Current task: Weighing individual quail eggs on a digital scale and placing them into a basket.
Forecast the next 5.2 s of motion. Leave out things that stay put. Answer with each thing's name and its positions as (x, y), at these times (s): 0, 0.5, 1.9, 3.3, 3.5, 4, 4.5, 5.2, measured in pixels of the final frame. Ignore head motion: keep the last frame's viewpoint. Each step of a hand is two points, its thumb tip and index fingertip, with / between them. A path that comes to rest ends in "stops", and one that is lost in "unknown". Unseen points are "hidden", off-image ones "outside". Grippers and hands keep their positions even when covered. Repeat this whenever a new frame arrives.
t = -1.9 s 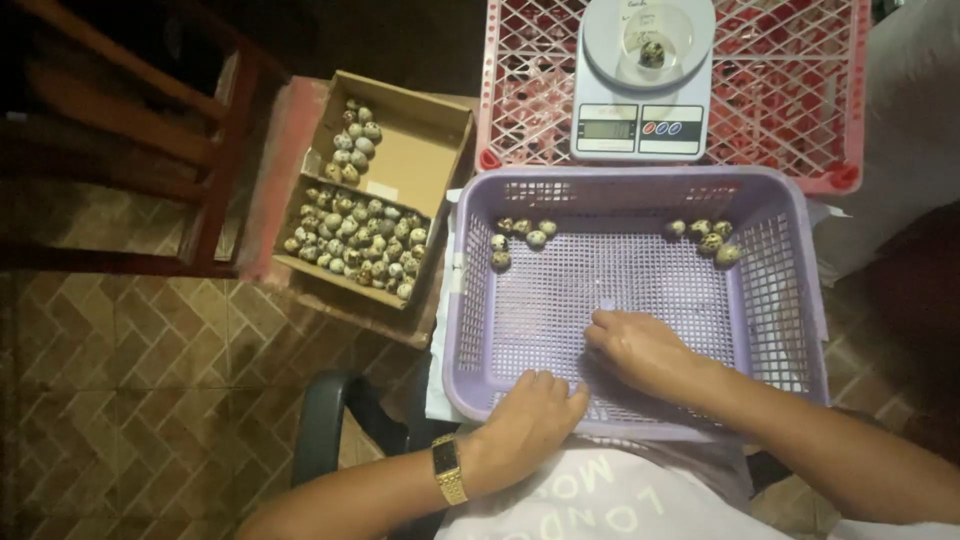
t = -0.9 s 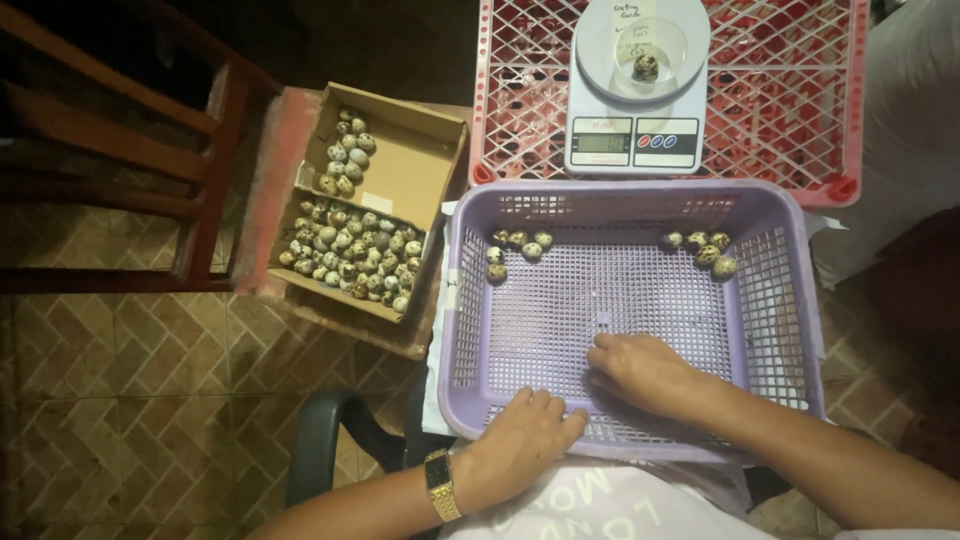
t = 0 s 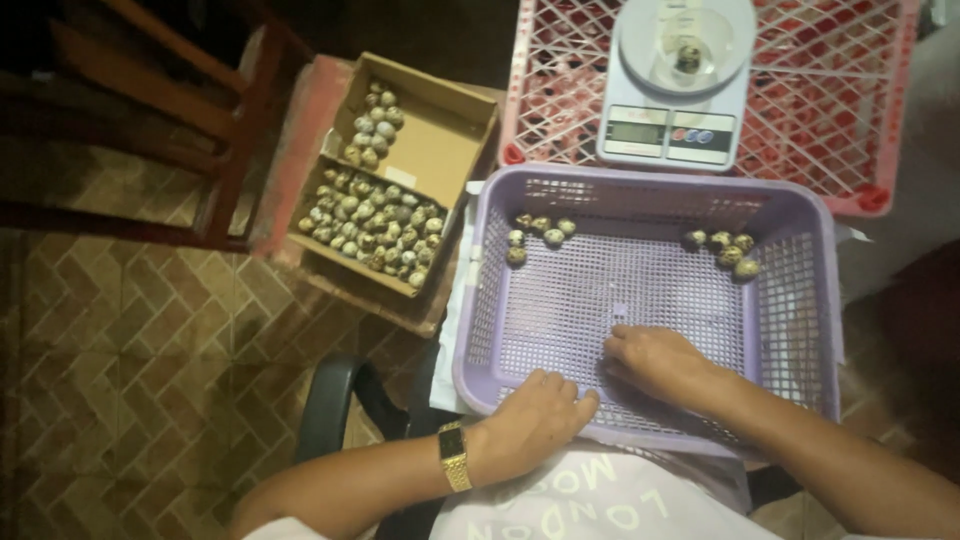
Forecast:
left hand: (563, 410)/(574, 414) (566, 414)/(568, 416) (560, 408)/(576, 406) (560, 412)/(585, 395) (559, 411)/(580, 400) stops

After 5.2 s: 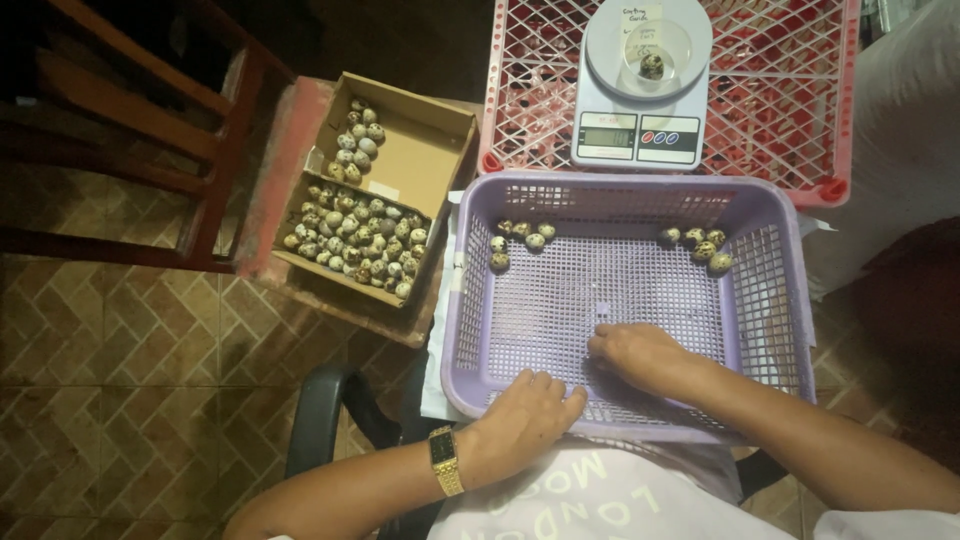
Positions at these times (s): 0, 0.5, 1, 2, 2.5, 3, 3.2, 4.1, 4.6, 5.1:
left hand: (550, 411)/(565, 403) (552, 413)/(565, 402) (548, 407)/(555, 411) (552, 408)/(553, 412) (555, 405)/(566, 400) (566, 415)/(581, 400) (576, 418)/(587, 408) (607, 421)/(602, 388) (552, 426)/(567, 411) (548, 426)/(571, 405)
right hand: (601, 361)/(607, 364) (604, 361)/(605, 361) (639, 273)/(634, 283) (651, 64)/(662, 47) (654, 62)/(678, 36) (539, 36)/(536, 8) (405, 145)/(404, 129) (311, 219)/(317, 212) (582, 214)/(588, 209) (675, 239)/(676, 229)

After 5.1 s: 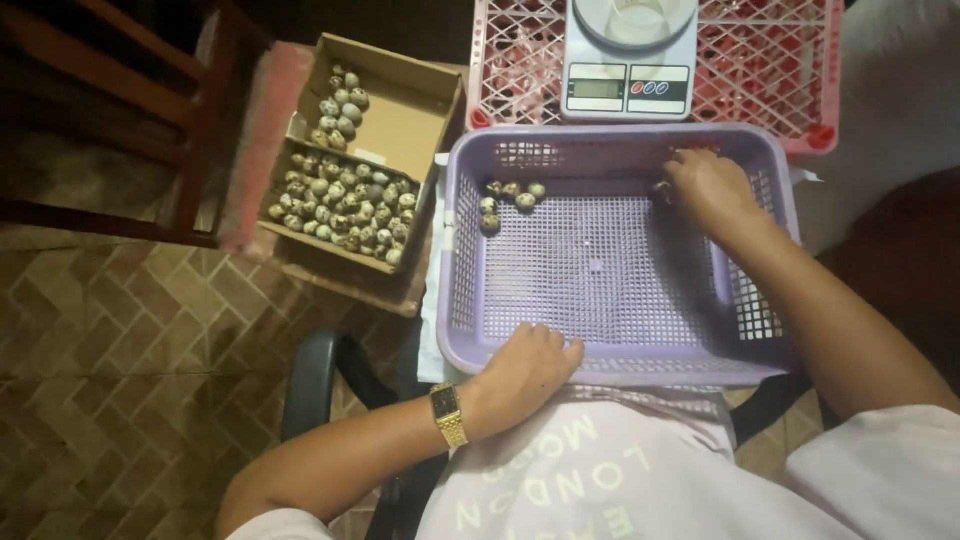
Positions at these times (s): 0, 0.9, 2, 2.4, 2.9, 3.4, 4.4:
speckled quail egg: (662, 191) hidden (642, 1) outside stops
right hand: (669, 186)/(669, 176) (674, 186)/(669, 179) (629, 22)/outside (625, 13)/(625, 18) (537, 391)/(500, 331) (545, 388)/(508, 339) (540, 384)/(507, 338)

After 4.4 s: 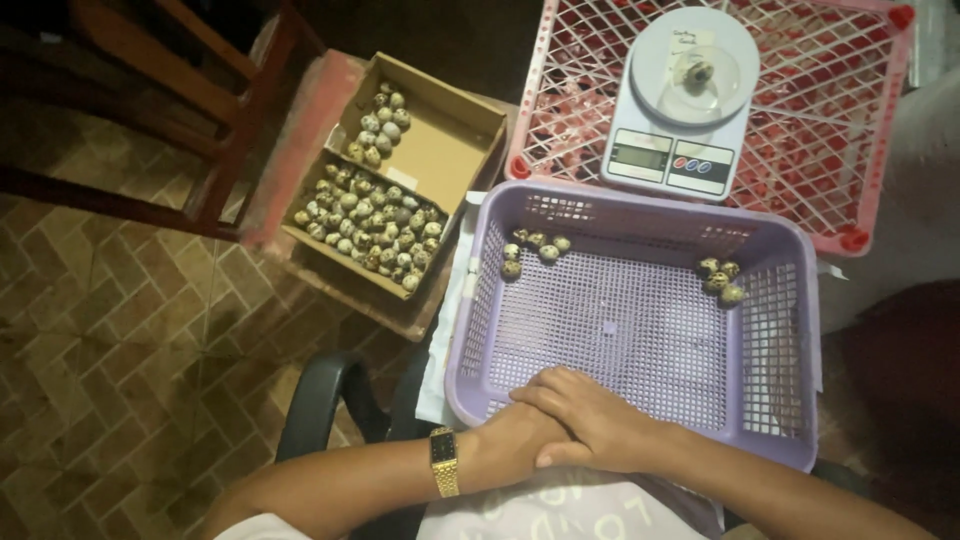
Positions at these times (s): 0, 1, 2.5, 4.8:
left hand: (551, 421)/(556, 407) (559, 429)/(558, 419) (562, 438)/(552, 434) (560, 435)/(575, 431)
right hand: (537, 461)/(509, 397) (539, 462)/(508, 397) (539, 463)/(508, 398) (573, 52)/(575, 33)

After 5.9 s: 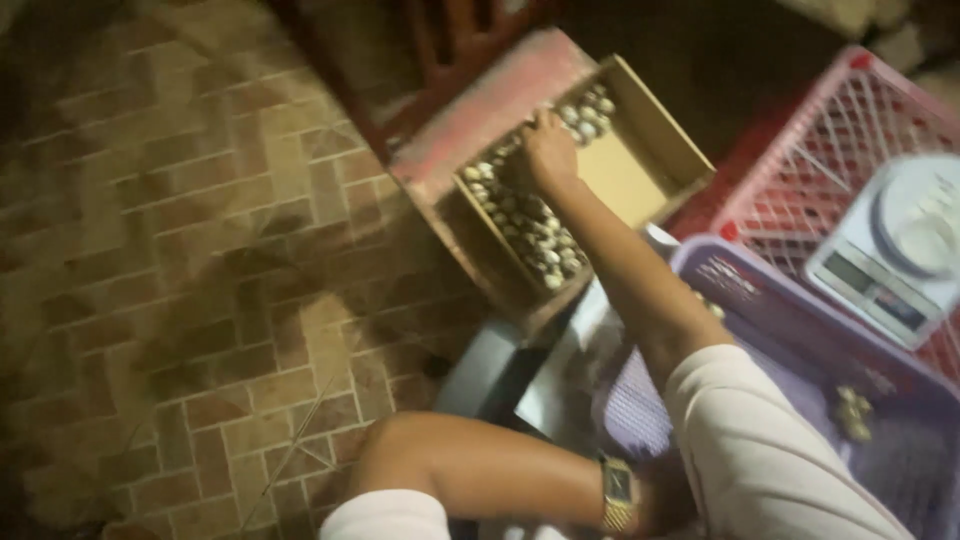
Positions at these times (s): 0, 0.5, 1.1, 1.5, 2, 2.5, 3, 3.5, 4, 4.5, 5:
speckled quail egg: (849, 413) (849, 413) hidden hidden hidden outside (934, 228) outside stops
left hand: (694, 487)/(696, 464) (657, 503)/(683, 484) (648, 493)/(688, 486) (671, 487)/(691, 489) (668, 495)/(695, 488) (665, 499)/(702, 488) (680, 504)/(703, 486) (679, 516)/(691, 491) (677, 504)/(698, 488) (666, 495)/(684, 488) (668, 496)/(691, 486)
right hand: (521, 141)/(522, 133) (851, 330)/(854, 312) (835, 409)/(853, 397) (829, 394)/(845, 400) (828, 394)/(837, 397) outside (908, 225)/(937, 223) (797, 388)/(817, 365) (707, 456)/(724, 469) (677, 480)/(688, 485) (674, 483)/(678, 484)

